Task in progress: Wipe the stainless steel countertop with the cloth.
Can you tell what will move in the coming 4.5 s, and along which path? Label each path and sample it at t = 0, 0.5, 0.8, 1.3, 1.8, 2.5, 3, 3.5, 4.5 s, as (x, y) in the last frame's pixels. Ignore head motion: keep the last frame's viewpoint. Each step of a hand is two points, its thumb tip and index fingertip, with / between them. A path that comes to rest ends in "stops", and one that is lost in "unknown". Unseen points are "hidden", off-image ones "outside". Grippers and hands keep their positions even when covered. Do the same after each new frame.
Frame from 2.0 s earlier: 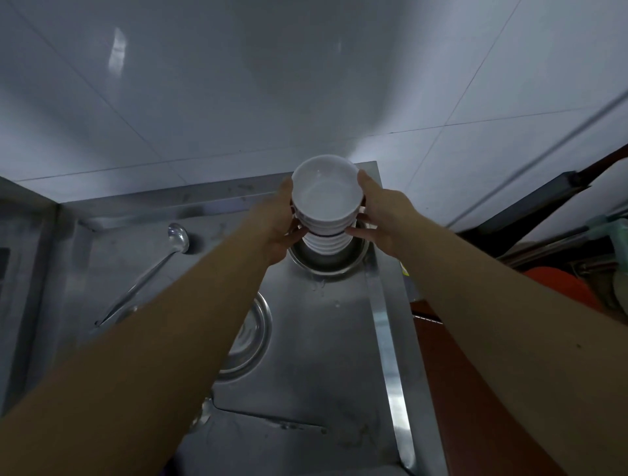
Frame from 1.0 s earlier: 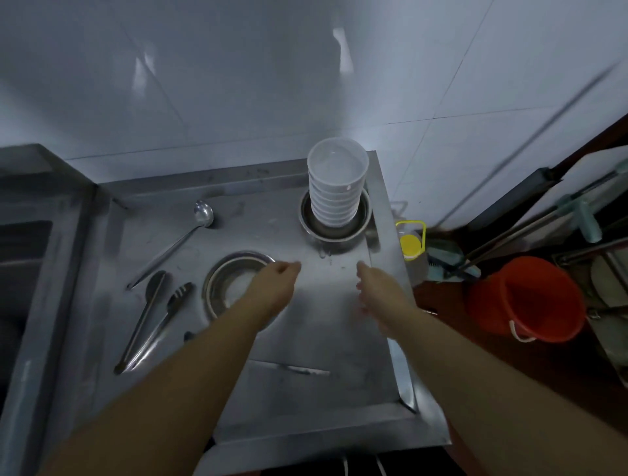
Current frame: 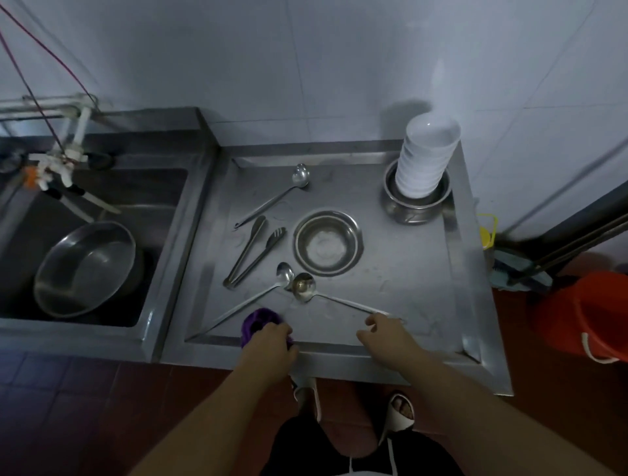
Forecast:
purple cloth: (259, 324) (259, 324) (259, 324) (259, 324) (259, 324) (259, 324) (259, 324) (255, 326) (319, 305)
steel ladle: (341, 300) (341, 300) (342, 301) (339, 302) (321, 300) (239, 269) (238, 265) stops
steel ladle: (245, 304) (245, 304) (245, 304) (245, 304) (245, 304) (231, 301) (224, 303) (246, 292) (265, 286)
left hand: (297, 343)/(291, 333) (280, 321)/(277, 320) (293, 322)/(290, 320) (295, 321)/(296, 324) (256, 307)/(259, 307) (186, 324)/(188, 323) (184, 326)/(189, 322) (210, 310)/(215, 309) (279, 297)/(281, 300)
right hand: (358, 330)/(366, 319) (352, 325)/(353, 325) (361, 314)/(364, 307) (357, 305)/(353, 300) (339, 313)/(336, 313) (245, 273)/(247, 275) (245, 276)/(246, 271) (244, 352)/(246, 333) (298, 325)/(294, 297)

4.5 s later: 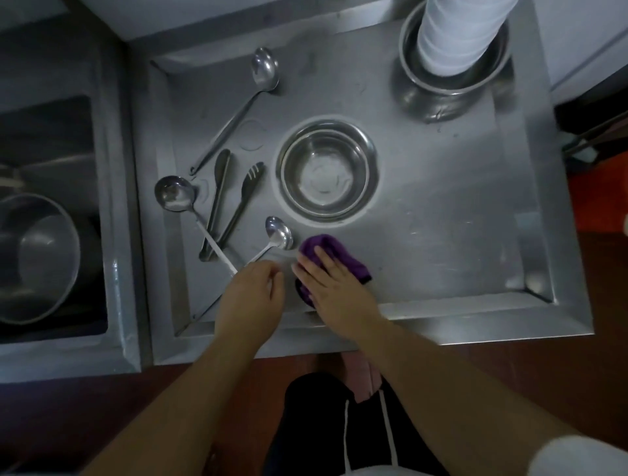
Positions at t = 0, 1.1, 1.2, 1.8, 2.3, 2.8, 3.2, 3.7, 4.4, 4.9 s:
purple cloth: (332, 263) (374, 251) (407, 267) (473, 279) (434, 163) (490, 171) (434, 128) (344, 75) (432, 139) (442, 129)
left hand: (278, 273)/(281, 275) (298, 273)/(300, 274) (308, 268)/(311, 271) (346, 257)/(343, 252) (353, 259)/(347, 250) (369, 245)/(360, 241) (341, 245)/(340, 238) (270, 184)/(272, 179) (271, 187)/(275, 186) (344, 170)/(346, 164)
right hand: (309, 292)/(297, 259) (360, 279)/(343, 253) (396, 293)/(375, 270) (460, 305)/(443, 282) (413, 192)/(412, 161) (458, 183)/(477, 150) (406, 134)/(439, 104) (319, 84)/(339, 50) (407, 147)/(435, 118) (420, 143)/(436, 111)

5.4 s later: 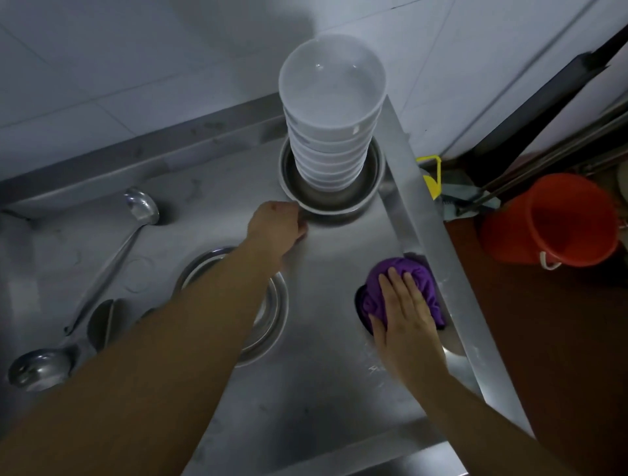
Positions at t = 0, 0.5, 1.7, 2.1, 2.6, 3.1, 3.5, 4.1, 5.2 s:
stack of white bowls: (332, 110) (309, 124) (191, 164) (189, 161) (251, 131) (316, 94) (323, 109) stops
deep stainless steel basin: (332, 184) (312, 191) (227, 223) (226, 221) (271, 196) (320, 160) (325, 160) (320, 163) (320, 163)
purple cloth: (400, 292) (398, 294) (308, 142) (326, 231) (371, 328) (415, 380) (388, 257) (334, 424) (259, 275)
left hand: (294, 209)/(297, 210) (273, 207)/(275, 208) (189, 238)/(195, 236) (197, 235)/(198, 216) (236, 216)/(239, 199) (287, 182)/(291, 166) (293, 176)/(296, 164) (222, 309)/(225, 292) (113, 357)/(121, 334)
right hand: (377, 313)/(389, 275) (377, 314)/(390, 275) (295, 166)/(304, 128) (317, 262)/(315, 227) (355, 362)/(354, 315) (401, 427)/(381, 381) (361, 275)/(360, 238) (339, 469)/(311, 425) (277, 286)/(279, 252)

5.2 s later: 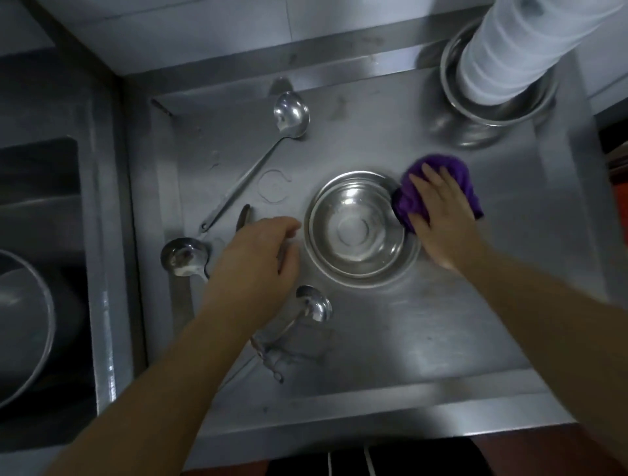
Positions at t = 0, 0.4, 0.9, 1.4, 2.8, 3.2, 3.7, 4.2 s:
purple cloth: (437, 191) (425, 349) (402, 390) (401, 365) stops
steel ladle: (196, 267) (196, 267) (196, 267) (222, 312) (268, 349) (274, 338) (280, 330) (283, 346)
left hand: (294, 244)/(297, 226) (272, 286)/(276, 266) (253, 372)/(253, 369) (250, 348)/(256, 350) (231, 391)/(238, 396) (228, 375)/(232, 375) (239, 369)/(243, 366) (251, 390)/(255, 390)
right hand: (414, 217)/(419, 185) (414, 387)/(401, 344) (372, 352)/(366, 337) (274, 337)/(268, 347) (361, 368)/(348, 371) (343, 367)/(330, 368) (273, 351)/(265, 362) (282, 350)/(274, 360)

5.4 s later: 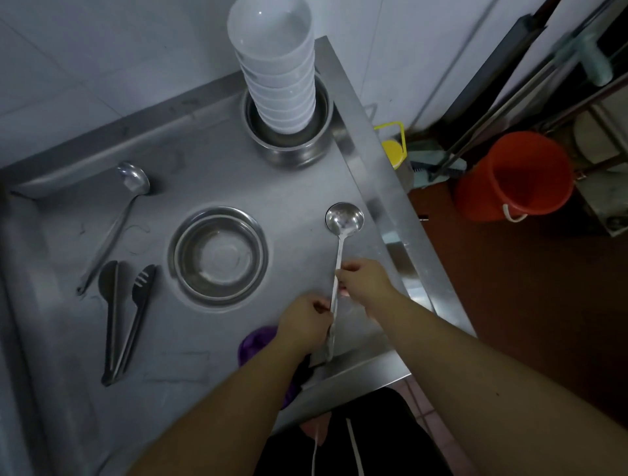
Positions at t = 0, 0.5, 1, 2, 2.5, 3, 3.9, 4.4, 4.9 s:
purple cloth: (261, 348) (261, 348) (261, 348) (261, 348) (261, 348) (261, 348) (261, 348) (261, 348) (262, 378)
steel ladle: (338, 267) (337, 271) (330, 252) (330, 252) (330, 252) (330, 252) hidden hidden hidden
steel ladle: (116, 226) (116, 226) (116, 226) (122, 213) (112, 209) (228, 253) (338, 272) (334, 271) (340, 276)
left hand: (327, 315)/(331, 313) (325, 316)/(330, 316) (197, 334)/(199, 328) (92, 254)/(95, 251) (84, 252)/(91, 250) (207, 300)/(204, 302) (327, 310)/(326, 308) (295, 315)/(298, 317) (128, 353)/(93, 336)
right hand: (340, 277)/(336, 280) (345, 279)/(339, 278) (265, 280)/(263, 286) (112, 233)/(121, 240) (107, 236)/(92, 245) (225, 274)/(212, 279) (335, 290)/(333, 293) (332, 286)/(330, 286) (251, 322)/(259, 316)

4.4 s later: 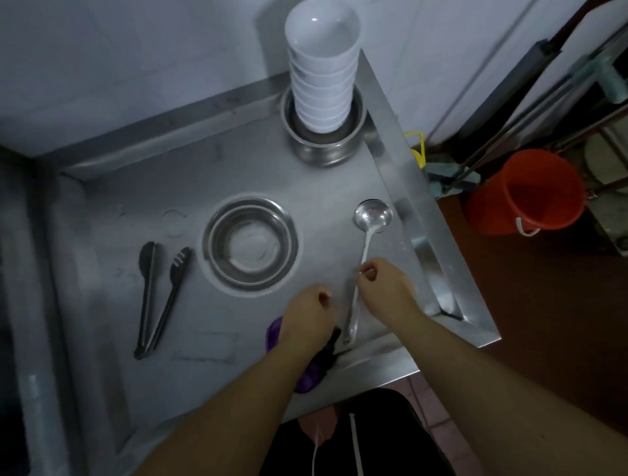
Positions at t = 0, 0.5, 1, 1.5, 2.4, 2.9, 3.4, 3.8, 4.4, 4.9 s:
purple cloth: (306, 365) (296, 358) (293, 361) (287, 351) (296, 352) (270, 356) (205, 312) (161, 396) (162, 381) (108, 226)
steel tongs: (159, 298) (162, 288) (164, 285) (298, 264) (333, 248) (326, 253) (326, 253) (326, 253) (326, 253) hidden
left hand: (327, 300)/(328, 302) (165, 328)/(132, 310) (163, 319)/(147, 317) (272, 293)/(266, 277) (318, 271)/(302, 262) (147, 306)/(146, 297) (80, 338)/(80, 326) (50, 344)/(54, 331) (62, 344)/(60, 328) (64, 332)/(56, 315)
right hand: (363, 275)/(361, 275) (283, 305)/(290, 301) (274, 310)/(285, 309) (285, 333)/(293, 311) (308, 324)/(312, 303) (242, 381)/(246, 336) (186, 329)/(190, 296) (143, 426)/(118, 405) (148, 407)/(124, 391) (97, 237)/(96, 209)

